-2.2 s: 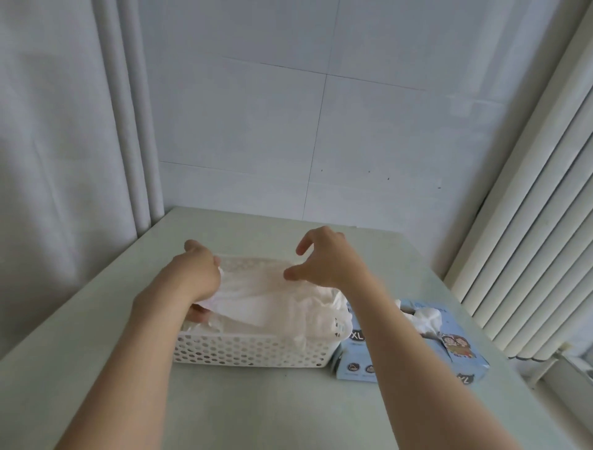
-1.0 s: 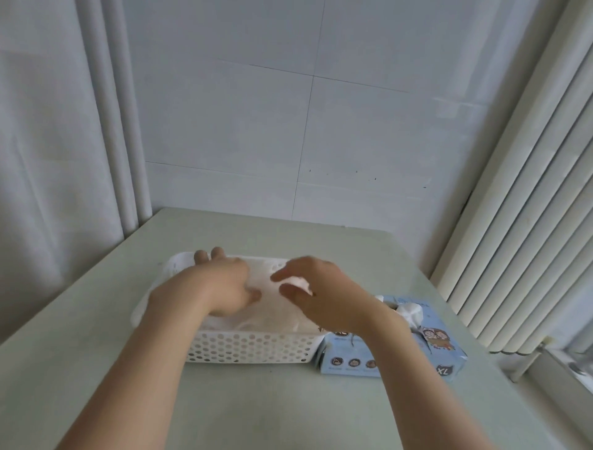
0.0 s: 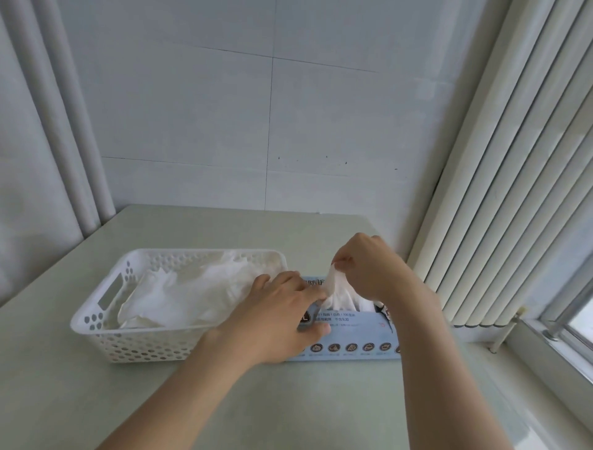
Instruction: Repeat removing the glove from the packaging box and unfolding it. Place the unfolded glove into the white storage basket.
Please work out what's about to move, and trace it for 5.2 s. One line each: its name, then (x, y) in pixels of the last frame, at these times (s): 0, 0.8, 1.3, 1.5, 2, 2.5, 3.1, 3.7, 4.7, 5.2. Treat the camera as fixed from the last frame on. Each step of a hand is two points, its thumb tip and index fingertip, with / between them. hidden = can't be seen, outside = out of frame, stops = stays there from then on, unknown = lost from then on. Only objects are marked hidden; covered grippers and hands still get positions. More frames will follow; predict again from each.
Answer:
white disposable glove: (343, 292) (323, 237) (291, 263) (282, 264) (274, 257) (273, 259) (256, 249) (212, 290) (234, 288) (254, 290)
left hand: (330, 319)/(326, 291) (297, 249)/(287, 246) (276, 217)/(272, 246) (274, 211)/(280, 232) (246, 198)/(238, 238) (245, 197)/(228, 235) (203, 199)/(205, 231) (167, 255)/(148, 256) (223, 315)/(213, 264) (221, 288)/(218, 276)
right hand: (346, 260)/(334, 268) (356, 214)/(341, 211) (319, 213)/(300, 236) (287, 224)/(291, 210) (304, 224)/(297, 207) (303, 228)/(289, 211) (287, 242)/(279, 247) (268, 263)/(264, 242) (242, 309)/(232, 260) (312, 302)/(319, 282)

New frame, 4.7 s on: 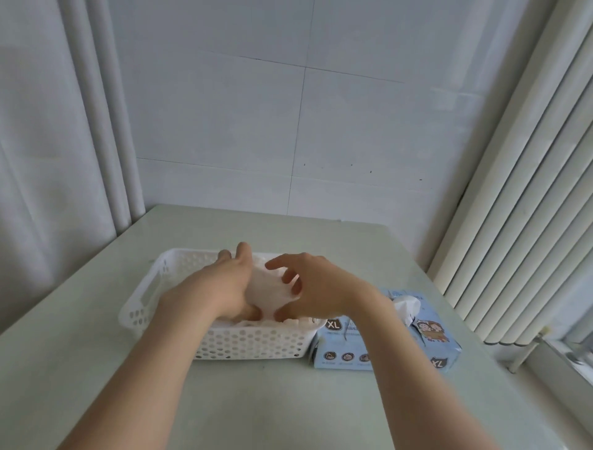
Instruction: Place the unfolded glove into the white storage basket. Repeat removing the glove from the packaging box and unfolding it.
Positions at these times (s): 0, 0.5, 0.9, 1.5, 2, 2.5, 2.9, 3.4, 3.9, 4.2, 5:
white disposable glove: (269, 292) (287, 296) (287, 296) (287, 296) (287, 296) hidden hidden hidden hidden hidden hidden
white disposable glove: (406, 309) (406, 309) (377, 303) (398, 260) (374, 264) (341, 281) (323, 276) (295, 271) (251, 294) (268, 296) (288, 297)
left hand: (258, 318)/(247, 268) (255, 292)/(251, 280) (276, 272)/(265, 267) (349, 309)/(353, 303) (348, 237)/(341, 256) (321, 232)/(316, 240) (288, 240)/(299, 242) (251, 217)/(263, 229) (196, 268)/(194, 254) (256, 296)/(261, 265) (266, 300)/(257, 280)
right hand: (276, 313)/(266, 265) (345, 311)/(351, 291) (355, 282)/(351, 289) (402, 220)/(394, 235) (369, 224)/(358, 228) (334, 246)/(331, 251) (355, 225)/(347, 241) (331, 207)/(340, 236) (292, 245)/(279, 234) (293, 305)/(276, 281) (326, 282)/(307, 279)

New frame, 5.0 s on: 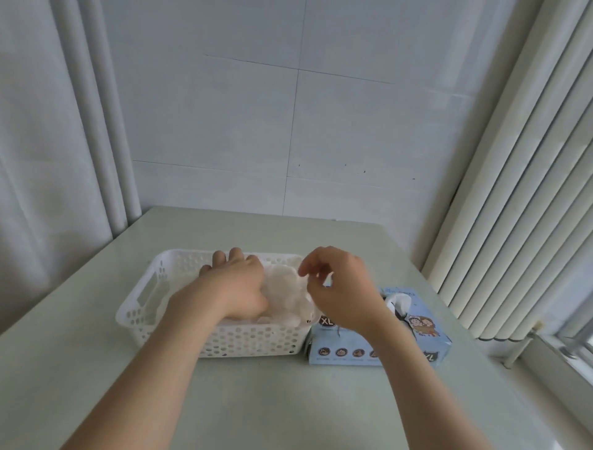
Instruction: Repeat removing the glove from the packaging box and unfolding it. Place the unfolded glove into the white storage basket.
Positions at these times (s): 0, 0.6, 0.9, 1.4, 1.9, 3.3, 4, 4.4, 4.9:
white disposable glove: (283, 295) (236, 288) (236, 288) (236, 288) hidden hidden hidden hidden hidden
white disposable glove: (398, 304) (360, 304) (375, 293) (371, 270) (318, 250) (239, 283) (275, 292) (304, 298) (232, 281)
white disposable glove: hidden hidden hidden (356, 323) (356, 323) (356, 323) (356, 323) (355, 323) (343, 263)
left hand: (261, 299)/(252, 279) (313, 284)/(299, 288) (346, 299)/(338, 299) (326, 249)/(336, 240) (302, 226)/(301, 241) (196, 248)/(185, 251) (269, 295)/(264, 272) (291, 272)/(297, 274) (297, 282)/(300, 285)
right hand: (319, 280)/(300, 277) (361, 290)/(357, 291) (381, 264)/(373, 267) (393, 231)/(373, 245) (337, 233)/(325, 235) (285, 251)/(294, 234) (296, 259)/(287, 264) (335, 322)/(323, 289) (357, 238)/(344, 247)

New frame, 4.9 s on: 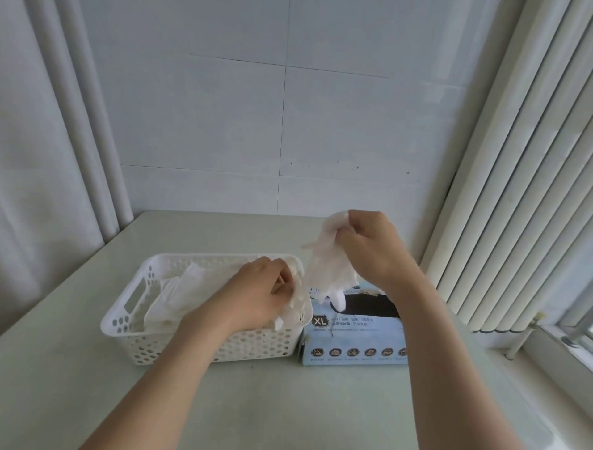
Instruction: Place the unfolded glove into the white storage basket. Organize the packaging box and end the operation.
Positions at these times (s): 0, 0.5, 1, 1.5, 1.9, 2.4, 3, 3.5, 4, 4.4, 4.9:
white disposable glove: (331, 262) (316, 254) (305, 276) (301, 286) (305, 262) (255, 283) (229, 295) (248, 295) (247, 292) (250, 288) (228, 290)
left hand: (288, 282)/(291, 285) (298, 237)/(304, 248) (273, 229)/(278, 238) (271, 220)/(276, 233) (263, 217)/(266, 221) (210, 245)/(211, 251) (190, 262)/(188, 253) (241, 300)/(235, 272) (248, 306)/(240, 268) (249, 310)/(225, 271) (251, 279)/(245, 267)
right hand: (346, 235)/(334, 245) (334, 237)/(318, 230) (326, 237)/(309, 251) (321, 274)/(299, 260) (337, 255)/(340, 262) (286, 243)/(287, 249) (249, 267)/(252, 256) (292, 309)/(257, 282) (279, 301)/(261, 302) (273, 305)/(261, 303) (383, 281)/(365, 294)

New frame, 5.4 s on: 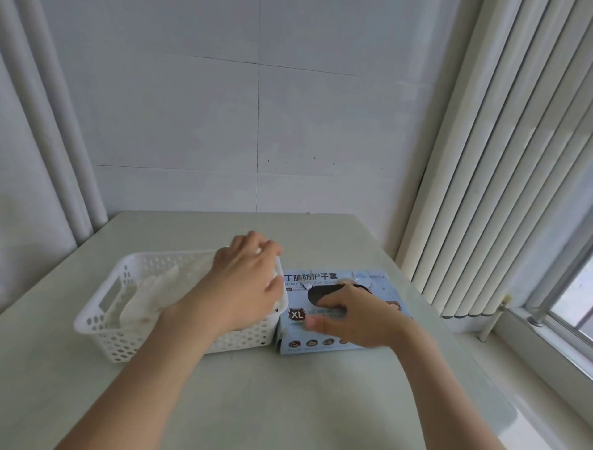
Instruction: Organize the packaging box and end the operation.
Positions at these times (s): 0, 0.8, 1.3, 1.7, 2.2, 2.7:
blue glove packaging box: (343, 311) (353, 314) (357, 309) (365, 294) (360, 293) (343, 301)
left hand: (286, 272)/(282, 246) (306, 345)/(303, 280) (312, 338)/(313, 264) (318, 315)/(307, 237) (314, 316)/(308, 250) (317, 313)/(305, 283)
right hand: (303, 321)/(339, 327) (390, 261)/(389, 249) (382, 281)/(388, 272) (420, 277)/(409, 253) (410, 268)/(403, 265) (390, 278)/(383, 272)

